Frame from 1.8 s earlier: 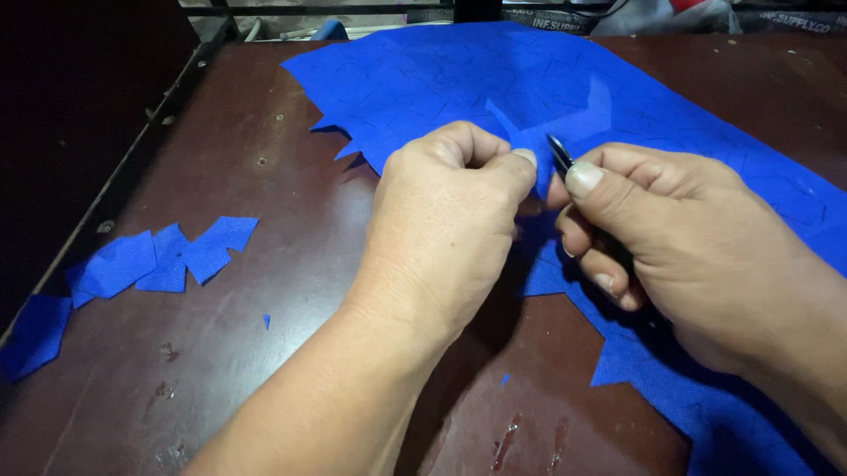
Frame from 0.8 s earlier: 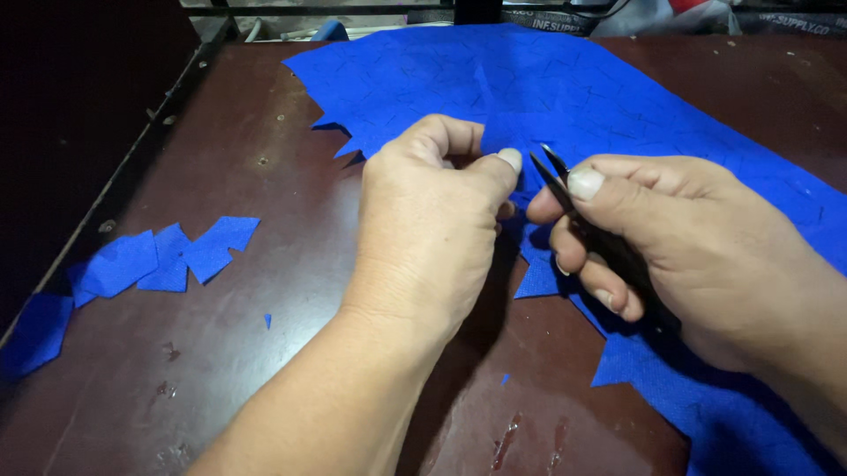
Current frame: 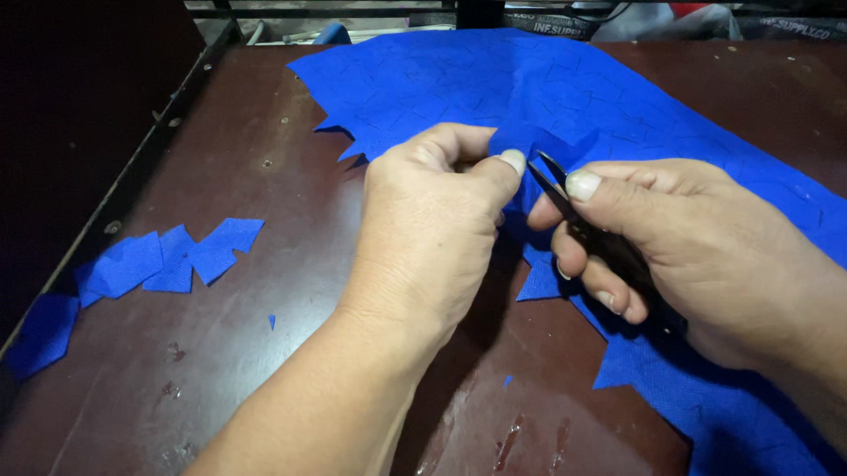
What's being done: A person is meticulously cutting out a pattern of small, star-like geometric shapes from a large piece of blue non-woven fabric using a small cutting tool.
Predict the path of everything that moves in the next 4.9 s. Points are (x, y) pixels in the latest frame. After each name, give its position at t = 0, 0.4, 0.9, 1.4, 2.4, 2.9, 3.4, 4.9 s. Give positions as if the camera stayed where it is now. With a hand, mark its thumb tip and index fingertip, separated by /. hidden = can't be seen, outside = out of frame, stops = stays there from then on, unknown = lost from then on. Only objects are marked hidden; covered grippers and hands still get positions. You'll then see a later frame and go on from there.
black thread snips: (600, 238) (603, 243) (600, 241) (598, 235) (596, 232) (591, 229) (609, 228) (615, 231)
small notched blue fabric cutout: (523, 165) (512, 176) (517, 185) (532, 194) (545, 208) (548, 211) (494, 141) (468, 117)
left hand: (516, 153)/(528, 165) (487, 152)/(503, 150) (509, 157)/(510, 158) (527, 170)/(522, 184) (540, 173)/(529, 194) (547, 172)/(532, 197) (492, 154)/(480, 120) (472, 145)/(438, 115)
right hand: (570, 175)/(532, 226) (577, 180)/(534, 234) (562, 180)/(537, 231) (559, 180)/(564, 240) (564, 174)/(574, 250) (558, 173)/(575, 239) (592, 158)/(550, 197) (590, 164)/(552, 190)

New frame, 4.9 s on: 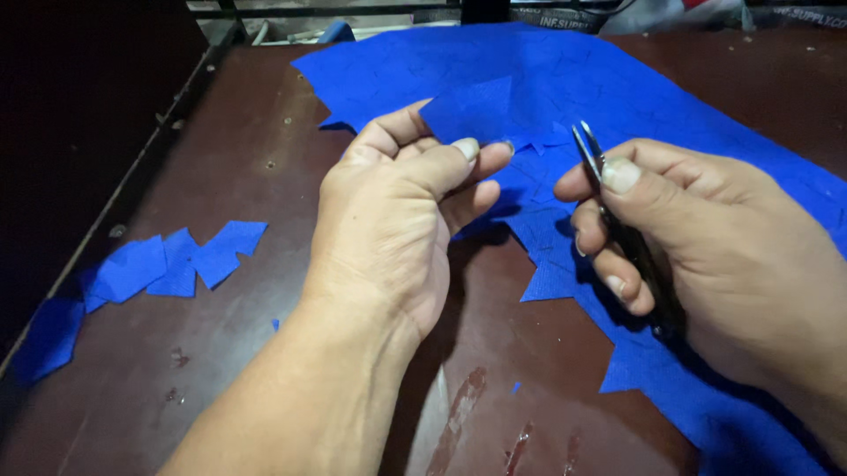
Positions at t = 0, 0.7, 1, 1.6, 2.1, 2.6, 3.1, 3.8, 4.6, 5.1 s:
black thread snips: (627, 233) (619, 242) (614, 248) (617, 250) (621, 240) (645, 222) (643, 181) (682, 201) (675, 278) (740, 161)
large blue fabric sheet: (606, 130) (606, 130) (606, 130) (606, 130) (606, 130) (585, 144) (574, 141) (603, 132) (605, 125) (618, 157)
small notched blue fabric cutout: (474, 116) (369, 145) (244, 217) (127, 211) (162, 231) stops
left hand: (478, 146)/(443, 115) (349, 160)/(359, 112) (215, 226)/(242, 200) (121, 206)/(114, 169) (428, 213)/(382, 217) (435, 171)/(425, 180) (413, 95)/(410, 117) (496, 158)/(468, 177) (529, 151)/(507, 155) (534, 173)/(511, 183)
right hand: (601, 163)/(561, 191) (591, 175)/(558, 203) (581, 180)/(547, 211) (587, 181)/(556, 210) (596, 161)/(559, 205) (618, 146)/(577, 179) (630, 108)/(590, 152) (679, 146)/(637, 181) (656, 198)/(596, 237) (762, 165)/(762, 155)

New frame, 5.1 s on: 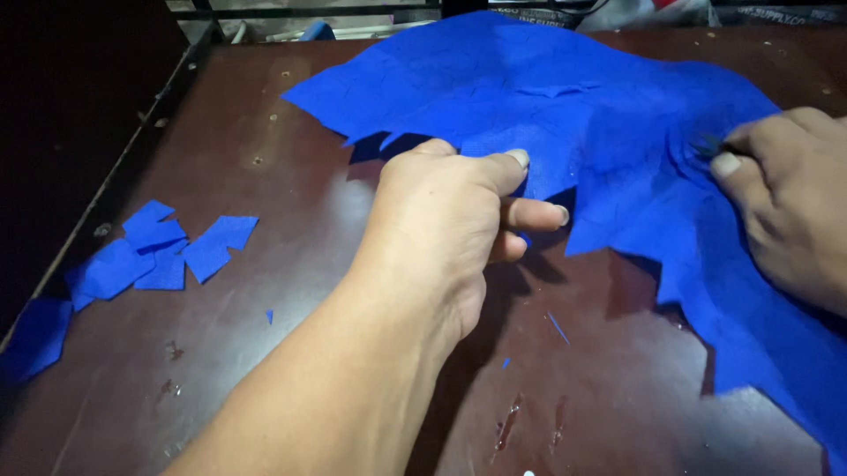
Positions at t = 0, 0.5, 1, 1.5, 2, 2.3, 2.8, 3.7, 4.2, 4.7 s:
black thread snips: (708, 148) (686, 96) (779, 232) (716, 113) (741, 230) (693, 285) (680, 276) (676, 272) stops
large blue fabric sheet: (596, 145) (576, 127) (593, 117) (595, 131) (585, 110) (580, 115) (586, 116) (577, 119) stops
left hand: (518, 159)/(496, 170) (574, 168)/(572, 179) (561, 198)/(559, 188) (548, 202)/(570, 212) (560, 143)/(558, 159) (570, 162)/(578, 170) (580, 153)/(555, 172) (575, 157)/(582, 175) (578, 152)/(605, 181) (581, 155)/(593, 180)
right hand: (728, 151)/(728, 142) (692, 120)/(669, 97) (789, 173)/(654, 206) (736, 102)/(699, 117) (725, 146)/(661, 173) (675, 212)/(611, 235) (655, 203)/(606, 232) (659, 203)/(612, 225) (651, 195)/(612, 224) (650, 193)/(611, 225)

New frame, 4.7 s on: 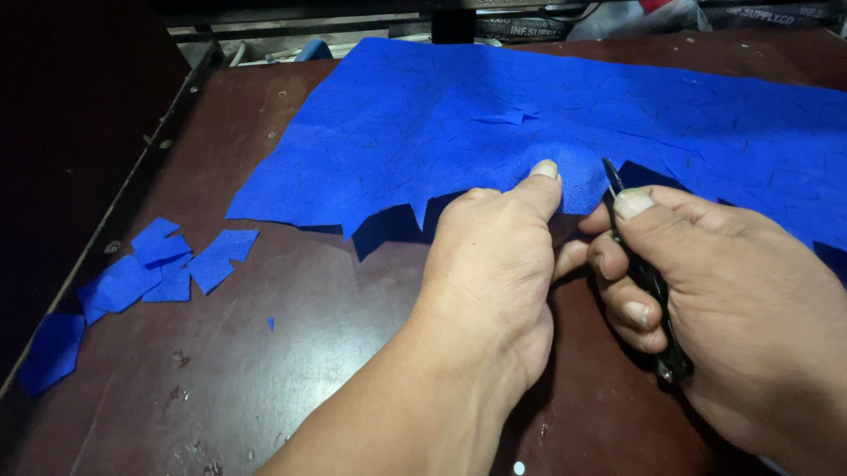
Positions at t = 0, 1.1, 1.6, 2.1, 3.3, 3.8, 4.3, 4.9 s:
black thread snips: (643, 272) (644, 263) (639, 260) (675, 289) (679, 203) (670, 188) (656, 190) (643, 182)
large blue fabric sheet: (549, 130) (544, 134) (539, 134) (533, 133) (513, 137) (513, 138) (508, 143) (503, 135)
left hand: (553, 161)/(564, 185) (546, 156)/(557, 195) (544, 160)/(565, 190) (533, 155)/(569, 186) (487, 163)/(528, 162) (495, 170)/(533, 164) (534, 190)/(532, 198) (544, 215)/(562, 217)
right hand: (619, 194)/(585, 225) (620, 189)/(613, 254) (613, 186)/(609, 228) (655, 211)/(604, 248) (638, 183)/(618, 249) (638, 159)/(610, 220) (624, 165)/(603, 225) (608, 160)/(597, 232)

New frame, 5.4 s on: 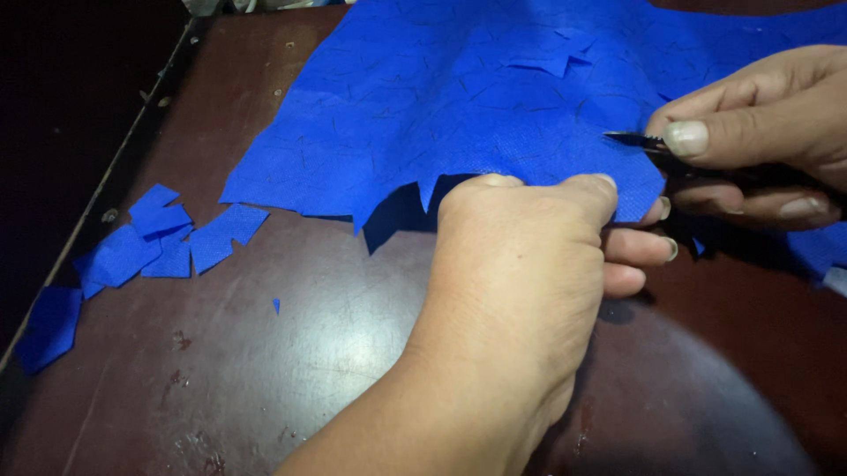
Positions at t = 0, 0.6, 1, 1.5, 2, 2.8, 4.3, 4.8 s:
black thread snips: (701, 159) (696, 156) (699, 155) (694, 153) (680, 149) (725, 142) (713, 144) (647, 95)
large blue fabric sheet: (556, 95) (556, 94) (553, 97) (554, 95) (561, 94) (556, 103) (621, 174) (622, 162)
left hand: (604, 193)/(617, 206) (596, 176)/(616, 209) (593, 170)/(609, 209) (597, 175)/(641, 219) (607, 168)/(643, 222) (588, 182)/(606, 191) (514, 165)/(500, 158) (525, 172)/(493, 175)
right hand: (664, 137)/(651, 217) (661, 141)/(683, 206) (646, 129)/(665, 202) (632, 123)/(684, 193) (620, 128)/(666, 191) (697, 62)/(705, 136) (720, 58)/(658, 104) (628, 101)/(661, 118)

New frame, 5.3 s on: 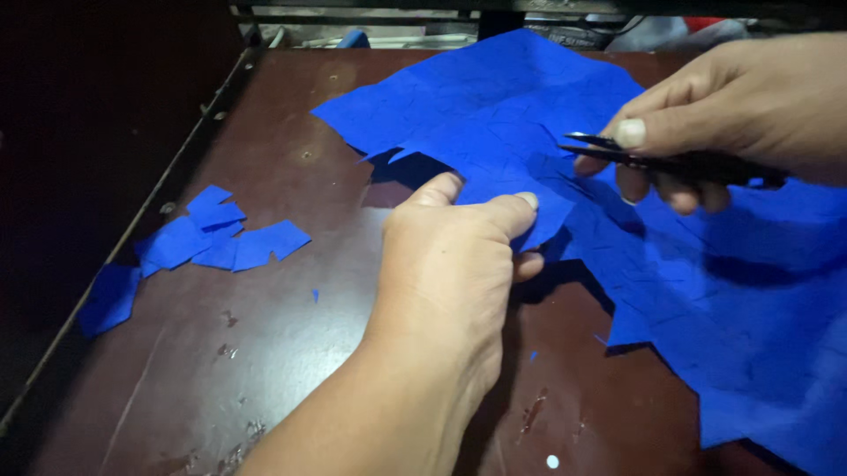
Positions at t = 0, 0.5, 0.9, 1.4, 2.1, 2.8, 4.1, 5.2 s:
black thread snips: (672, 163) (625, 170) (621, 170) (614, 170) (612, 162) (533, 112) (641, 185) (613, 183)
large blue fabric sheet: (609, 205) (589, 215) (592, 216) (591, 216) (588, 209) (590, 201) (583, 200) (561, 205)
left hand: (533, 193)/(456, 172) (533, 194)/(505, 191) (542, 217)/(525, 198) (540, 201)/(513, 206) (549, 208)/(533, 194) (541, 214)/(501, 211) (515, 185)/(508, 186) (516, 200)/(509, 185)
right hand: (611, 128)/(573, 166) (576, 155)/(582, 212) (569, 167)/(615, 208) (564, 167)/(611, 205) (579, 167)/(592, 208) (547, 124)/(521, 91) (596, 153)/(571, 204) (585, 158)/(554, 214)

